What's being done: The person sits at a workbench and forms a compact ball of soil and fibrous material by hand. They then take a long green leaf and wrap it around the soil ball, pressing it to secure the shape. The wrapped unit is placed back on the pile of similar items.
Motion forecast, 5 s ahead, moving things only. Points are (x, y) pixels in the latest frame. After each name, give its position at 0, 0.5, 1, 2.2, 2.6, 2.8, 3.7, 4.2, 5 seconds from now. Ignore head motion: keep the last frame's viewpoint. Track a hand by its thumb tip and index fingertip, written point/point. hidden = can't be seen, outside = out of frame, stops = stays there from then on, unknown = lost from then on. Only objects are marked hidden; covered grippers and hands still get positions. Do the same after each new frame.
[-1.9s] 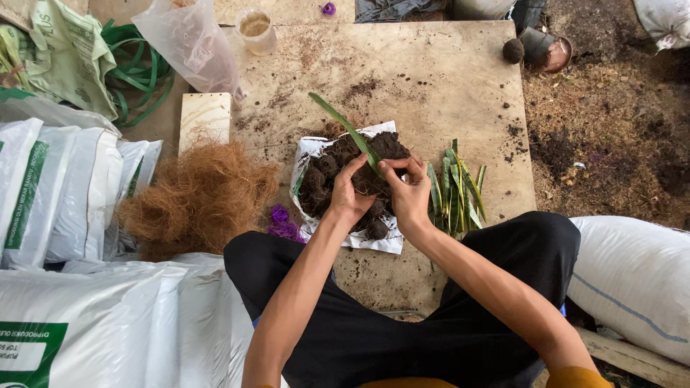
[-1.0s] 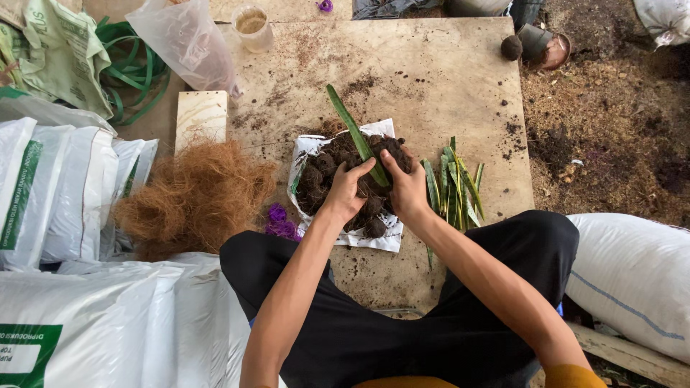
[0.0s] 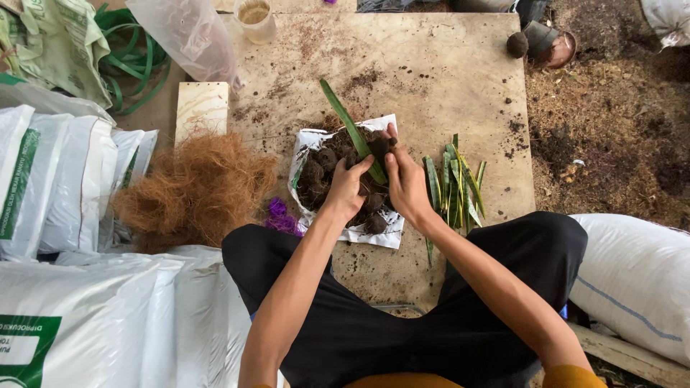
long green leaf: (350, 129) (345, 127) (341, 125) (348, 129) (346, 122) (346, 121) (355, 121) (352, 119) (335, 123)
left hand: (371, 158)/(370, 155) (370, 166)/(366, 163) (369, 155)/(374, 155) (366, 152)/(374, 158) (368, 153)/(382, 149) (369, 154)/(383, 149) (377, 164)/(389, 160) (359, 154)/(387, 150) (334, 147)/(375, 144)
right hand: (390, 155)/(385, 134) (379, 166)/(378, 138) (378, 169)/(380, 138) (400, 140)/(382, 150) (380, 156)/(374, 167) (378, 161)/(379, 171) (391, 158)/(387, 176) (382, 159)/(385, 175) (381, 160)/(389, 169)

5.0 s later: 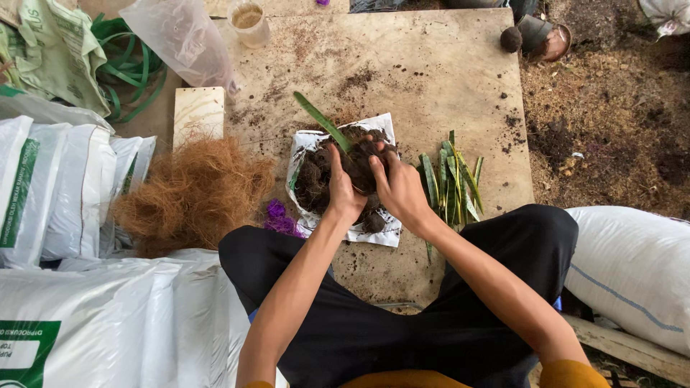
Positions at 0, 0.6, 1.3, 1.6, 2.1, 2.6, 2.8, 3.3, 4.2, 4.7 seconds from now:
long green leaf: (326, 123) (309, 134) (310, 130) (307, 136) (305, 137) (295, 138) (296, 156) (298, 156) (326, 157) (304, 152)
dark soil ball: (361, 169) (353, 172) (354, 168) (355, 173) (354, 178) (355, 176) (361, 179) (366, 185) (377, 191) (375, 180)
left hand: (326, 147)/(367, 142) (322, 151)/(350, 156) (312, 148)/(354, 143) (324, 148)/(350, 151) (324, 146)/(339, 164) (327, 141)/(341, 155) (338, 148)/(348, 165) (344, 149)/(351, 175) (374, 159)/(383, 181) (338, 146)/(356, 164)
right hand: (373, 157)/(381, 167) (355, 179)/(369, 165) (350, 188)/(373, 165) (348, 204)/(371, 164) (346, 193)/(366, 160) (354, 188)/(372, 159) (355, 182)/(377, 170) (363, 179)/(374, 179) (399, 168)/(377, 179) (406, 157)/(379, 167)

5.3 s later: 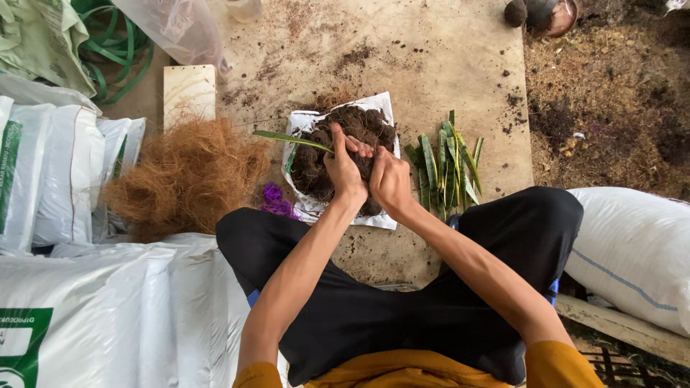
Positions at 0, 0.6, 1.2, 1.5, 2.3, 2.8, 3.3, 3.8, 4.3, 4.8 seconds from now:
long green leaf: (292, 139) (297, 114) (329, 124) (318, 111) (314, 135) (358, 137) (329, 143) (301, 129) (308, 140) (304, 127)
dark soil ball: (364, 167) (365, 154) (379, 168) (381, 160) (380, 164) (380, 175) (374, 171) stops
left hand: (332, 129)/(348, 152) (346, 117)/(351, 129) (387, 141)/(387, 154) (383, 129)/(382, 146) (378, 137)/(382, 151) (379, 149)/(385, 161) (367, 144)/(373, 155) (359, 148)/(373, 159) (365, 153)/(376, 161) (359, 146)/(367, 152)
right hand: (381, 151)/(374, 165) (403, 125)/(367, 141) (389, 141)/(372, 146) (413, 125)/(370, 141) (408, 136)/(373, 143) (401, 139)/(370, 151) (386, 136)/(357, 149) (390, 129)/(342, 146) (387, 136)/(350, 149) (408, 140)/(369, 154)

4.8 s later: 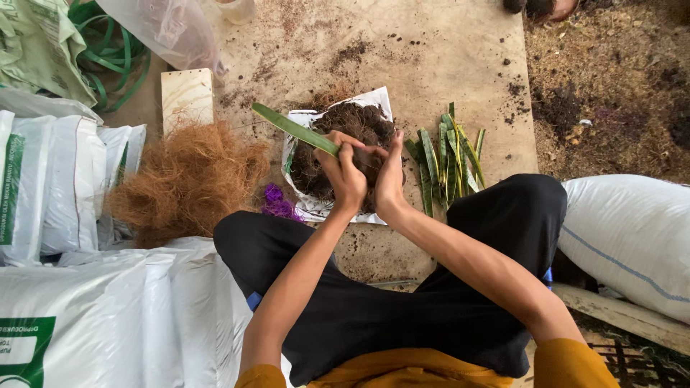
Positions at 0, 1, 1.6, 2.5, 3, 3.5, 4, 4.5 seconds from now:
long green leaf: (295, 129) (337, 139) (309, 127) (389, 129) (400, 152) (416, 155) (421, 174) (401, 161)
dark soil ball: (367, 165) (373, 177) (372, 158) (378, 162) (381, 169) (381, 170) (381, 169) (378, 161)
left hand: (350, 146)/(359, 152) (371, 165)/(372, 169) (357, 137)/(368, 144) (364, 146)/(376, 144) (374, 150)/(376, 155) (376, 151)/(379, 153) (377, 156)/(378, 160) (354, 143)/(372, 141)
right hand: (401, 137)/(364, 153) (370, 146)/(348, 158) (405, 128)/(361, 140) (403, 114)/(363, 135) (384, 123)/(372, 128) (391, 125)/(364, 141) (380, 128)/(369, 140) (403, 121)/(363, 139)

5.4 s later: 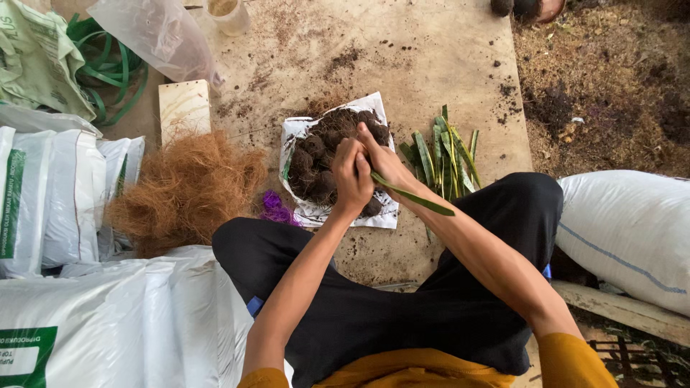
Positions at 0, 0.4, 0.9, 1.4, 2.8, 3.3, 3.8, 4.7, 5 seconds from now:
long green leaf: (413, 197) (408, 178) (415, 187) (411, 202) (324, 148) (326, 123) (311, 151) (325, 149) (297, 122)
dark soil ball: (368, 168) (372, 163) (371, 163) (373, 160) (361, 159) (368, 167) (369, 171) (369, 164) (363, 148)
left hand: (361, 152)/(364, 161) (361, 146)/(368, 146) (359, 141)/(372, 148) (358, 144)/(373, 145) (338, 146)/(361, 140) (347, 145)/(372, 157) (365, 145)/(371, 158) (382, 143)/(369, 152) (349, 142)/(351, 130)
right hand: (364, 129)/(353, 159) (384, 120)/(363, 150) (389, 118)/(356, 138) (390, 122)/(366, 131) (371, 136)/(354, 145) (392, 117)/(341, 131) (383, 127)/(349, 138) (386, 135)/(366, 145) (387, 132)/(360, 136)

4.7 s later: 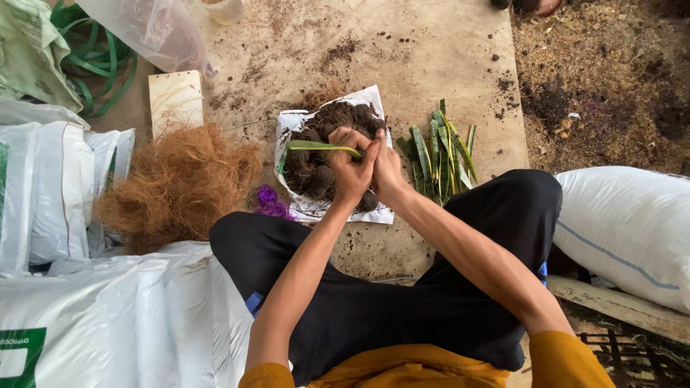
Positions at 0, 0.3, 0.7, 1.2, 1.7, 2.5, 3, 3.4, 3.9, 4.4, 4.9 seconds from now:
long green leaf: (322, 147) (295, 119) (358, 118) (399, 157) (410, 178) (412, 182) (393, 169) (390, 156) (408, 190) (419, 178) (408, 203)
dark soil ball: (367, 163) (361, 146) (367, 159) (373, 159) (374, 166) (376, 169) (372, 157) (369, 162) (372, 171) (372, 160) (370, 168)
left hand: (380, 141)/(368, 151) (347, 140)/(349, 128) (344, 148)/(369, 141) (368, 150)/(370, 152) (372, 154)/(372, 158) (376, 156)/(376, 161) (356, 143)/(368, 141) (340, 143)/(370, 150) (366, 155)/(369, 162) (356, 153)/(374, 146) (364, 154)/(371, 158)
right hand: (384, 133)/(363, 143) (385, 130)/(357, 134) (378, 113)/(357, 143) (385, 114)/(356, 131) (377, 120)/(362, 128) (383, 121)/(361, 142) (396, 124)/(361, 135) (385, 111)/(356, 136) (375, 131)/(363, 148) (392, 128)/(368, 136) (370, 127)/(362, 153)

